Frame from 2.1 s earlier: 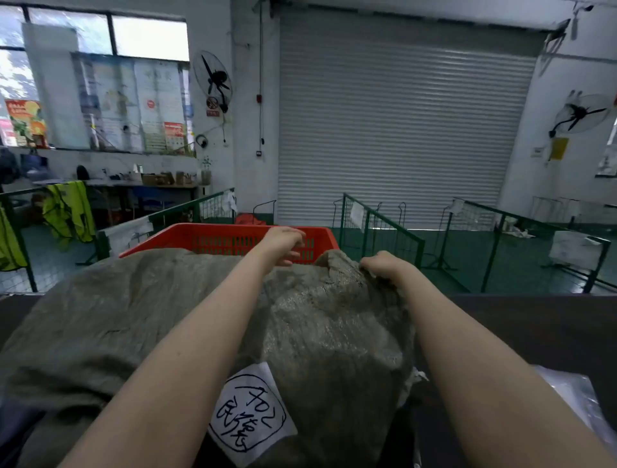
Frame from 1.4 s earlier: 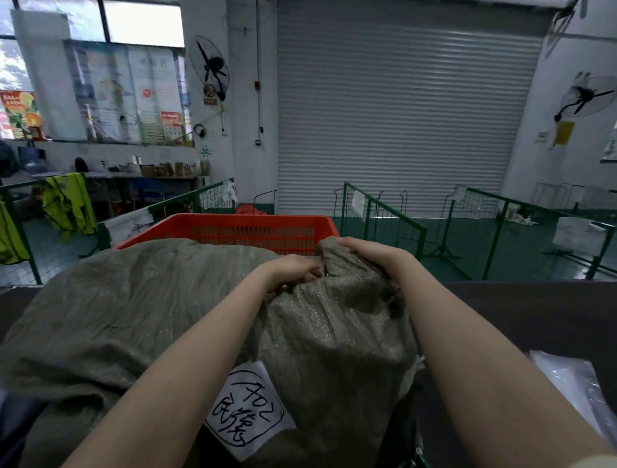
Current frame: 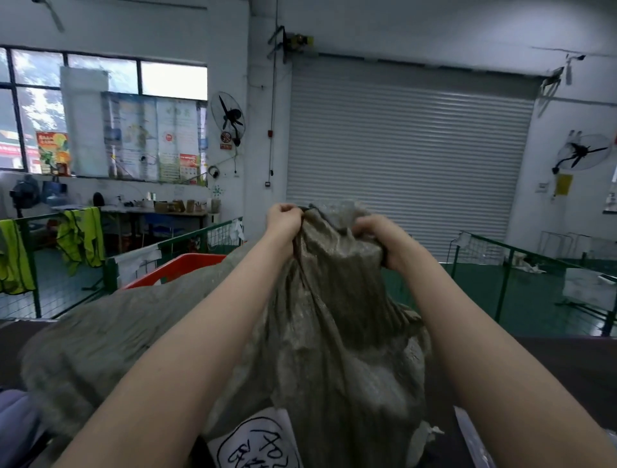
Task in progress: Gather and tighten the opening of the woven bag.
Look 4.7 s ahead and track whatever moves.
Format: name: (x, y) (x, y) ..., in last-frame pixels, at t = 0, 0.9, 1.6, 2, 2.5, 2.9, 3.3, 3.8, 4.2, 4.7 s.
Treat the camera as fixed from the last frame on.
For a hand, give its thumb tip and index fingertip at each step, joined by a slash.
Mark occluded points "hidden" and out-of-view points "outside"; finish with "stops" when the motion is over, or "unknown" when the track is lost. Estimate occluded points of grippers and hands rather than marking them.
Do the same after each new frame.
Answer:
gray-green woven bag: (289, 343) (287, 336) (301, 339) (296, 349) (303, 357) (307, 356) (301, 360) (308, 361) (319, 362) (285, 350)
left hand: (300, 213)/(302, 208) (335, 222)/(310, 239) (386, 193)/(385, 205) (328, 229)/(326, 245) (337, 220)/(343, 205) (341, 205)/(345, 198) (313, 229)/(311, 243) (328, 240)/(326, 250) (368, 227)/(370, 225) (287, 223)/(292, 238)
right hand: (350, 238)/(348, 236) (365, 221)/(361, 201) (326, 231)/(332, 229) (343, 235)/(340, 225) (338, 256)/(333, 261) (332, 253)/(324, 249) (332, 254)/(323, 245) (344, 262)/(332, 254) (325, 262)/(318, 254) (335, 230)/(326, 226)

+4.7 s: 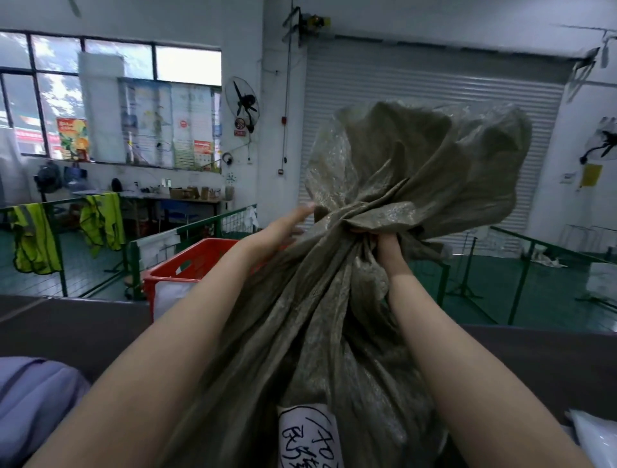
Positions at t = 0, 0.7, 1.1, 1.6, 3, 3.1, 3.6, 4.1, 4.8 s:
gray-green woven bag: (313, 333) (303, 346) (303, 333) (288, 350) (253, 422) (253, 424) (267, 418) (250, 434) (211, 451)
left hand: (319, 207)/(321, 223) (318, 221)/(324, 246) (330, 235)/(327, 218) (289, 229)/(279, 221) (295, 307)/(284, 298) (294, 301)/(284, 289) (284, 289)/(270, 280) (306, 285)/(280, 257) (344, 364)/(326, 336)
right hand: (365, 216)/(354, 212) (315, 211)/(305, 208) (264, 183)/(266, 179) (302, 277)/(308, 259) (292, 322)/(307, 293) (288, 325)/(297, 318) (325, 315)/(337, 306) (317, 348)/(325, 348) (318, 445)/(308, 444)

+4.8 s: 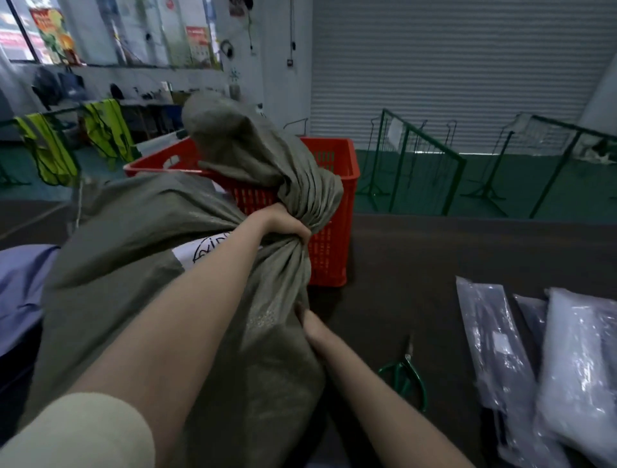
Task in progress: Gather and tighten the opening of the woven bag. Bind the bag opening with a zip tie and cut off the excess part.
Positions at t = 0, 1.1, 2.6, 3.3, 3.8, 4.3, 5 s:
gray-green woven bag: (193, 304) (195, 323) (288, 329) (294, 346) (294, 346) (294, 346) (217, 334)
black zip tie: hidden hidden (491, 456) (484, 441) (459, 429) (430, 395) outside
left hand: (314, 239)/(302, 218) (304, 328)/(305, 336) (461, 367)/(443, 315) outside/(470, 463) (434, 437)/(438, 444) (402, 408)/(403, 438) (331, 357)/(343, 306)
right hand: (293, 305)/(289, 306) (348, 290)/(356, 277) (481, 400)/(494, 410) (500, 439)/(508, 457) (490, 404)/(476, 426) (409, 389)/(407, 398) (359, 421)/(359, 437)

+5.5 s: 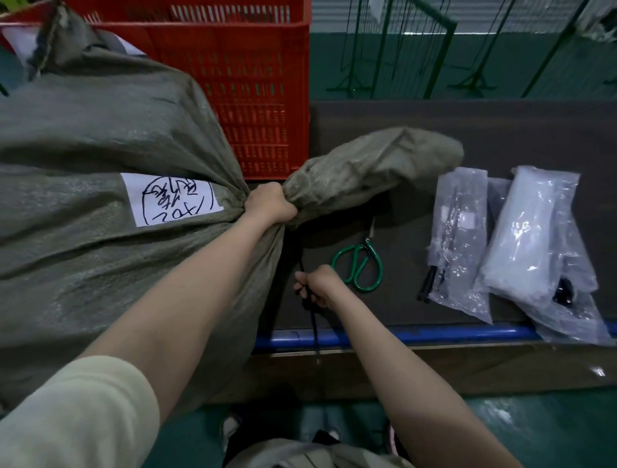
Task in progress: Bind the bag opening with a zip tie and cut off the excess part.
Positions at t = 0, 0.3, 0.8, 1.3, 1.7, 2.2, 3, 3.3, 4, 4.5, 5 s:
gray-green woven bag: (135, 217) (114, 220) (104, 222) (107, 228) stops
black zip tie: (313, 323) (311, 292) (292, 296) (292, 265) (261, 179) (302, 227) (303, 226) (302, 229) (299, 226) (289, 232) (283, 236)
left hand: (295, 208)/(281, 203) (291, 206)/(284, 200) (316, 178)/(306, 193) (254, 160)/(262, 165) (256, 150)/(279, 149) (315, 209)/(296, 213) (326, 217)/(298, 221) (324, 223)/(301, 229) (316, 224)/(307, 228) (289, 235)/(296, 226) (282, 232)/(289, 226)
right hand: (298, 273)/(297, 290) (289, 251)/(283, 252) (284, 229)/(281, 230) (290, 243)/(277, 239) (312, 244)/(294, 246) (297, 234)/(287, 232) (291, 235)/(284, 232) (291, 236)/(284, 236) (306, 213)/(297, 236) (289, 232)/(289, 243) (296, 236)/(298, 255)

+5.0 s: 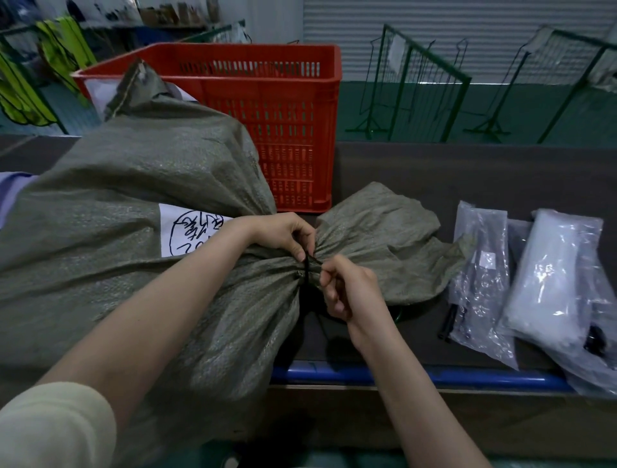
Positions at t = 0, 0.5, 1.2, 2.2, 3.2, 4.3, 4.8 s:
gray-green woven bag: (149, 251) (149, 251) (149, 251) (159, 242) (178, 240) (145, 253) (145, 253)
black zip tie: (308, 264) (306, 265) (306, 270) (308, 283) (308, 283) (305, 268) (303, 248)
green-handled scissors: hidden hidden hidden hidden (396, 305) (374, 261) (361, 263)
left hand: (305, 261)/(312, 256) (303, 265)/(309, 259) (302, 266)/(307, 260) (331, 259)/(340, 286) (338, 268)/(350, 221) (303, 272)/(307, 252) (312, 230)/(307, 231)
right hand: (322, 264)/(323, 283) (302, 264)/(308, 270) (310, 264)/(320, 275) (360, 305)/(357, 323) (397, 328)/(397, 319) (364, 273)/(376, 271) (353, 275)/(363, 263)

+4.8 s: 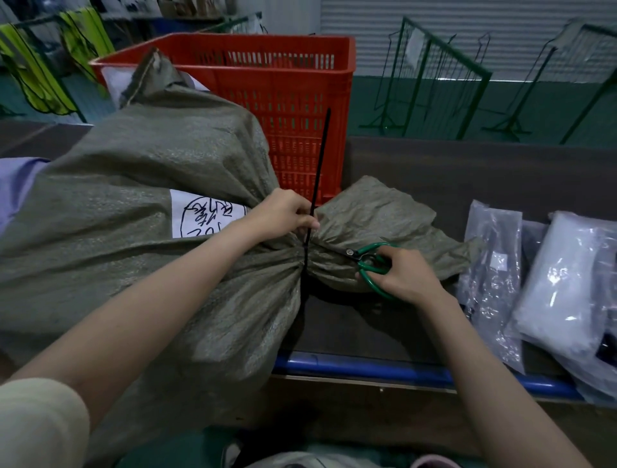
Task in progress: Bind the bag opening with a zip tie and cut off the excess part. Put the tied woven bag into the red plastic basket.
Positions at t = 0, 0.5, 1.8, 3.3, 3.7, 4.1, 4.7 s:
gray-green woven bag: (154, 236) (154, 236) (154, 236) (205, 232) (185, 220) (164, 232) (218, 188)
black zip tie: (308, 241) (306, 244) (299, 250) (299, 250) (299, 250) (299, 250) hidden
green-handled scissors: (365, 259) (356, 245) (437, 276) (403, 293) (405, 294) (405, 294) hidden
black zip tie tail piece: hidden hidden (411, 319) (421, 256) (421, 256) hidden hidden
left hand: (317, 224)/(312, 224) (317, 227)/(314, 226) (397, 313)/(393, 316) (362, 211)/(352, 185) (365, 212)/(372, 221) (261, 212)/(253, 213) (147, 24)/(160, 35)
right hand: (357, 270)/(367, 258) (347, 262)/(376, 252) (431, 276)/(443, 295) (400, 303)/(407, 310) (337, 270)/(355, 271) (264, 251)/(295, 241) (210, 74)/(215, 56)

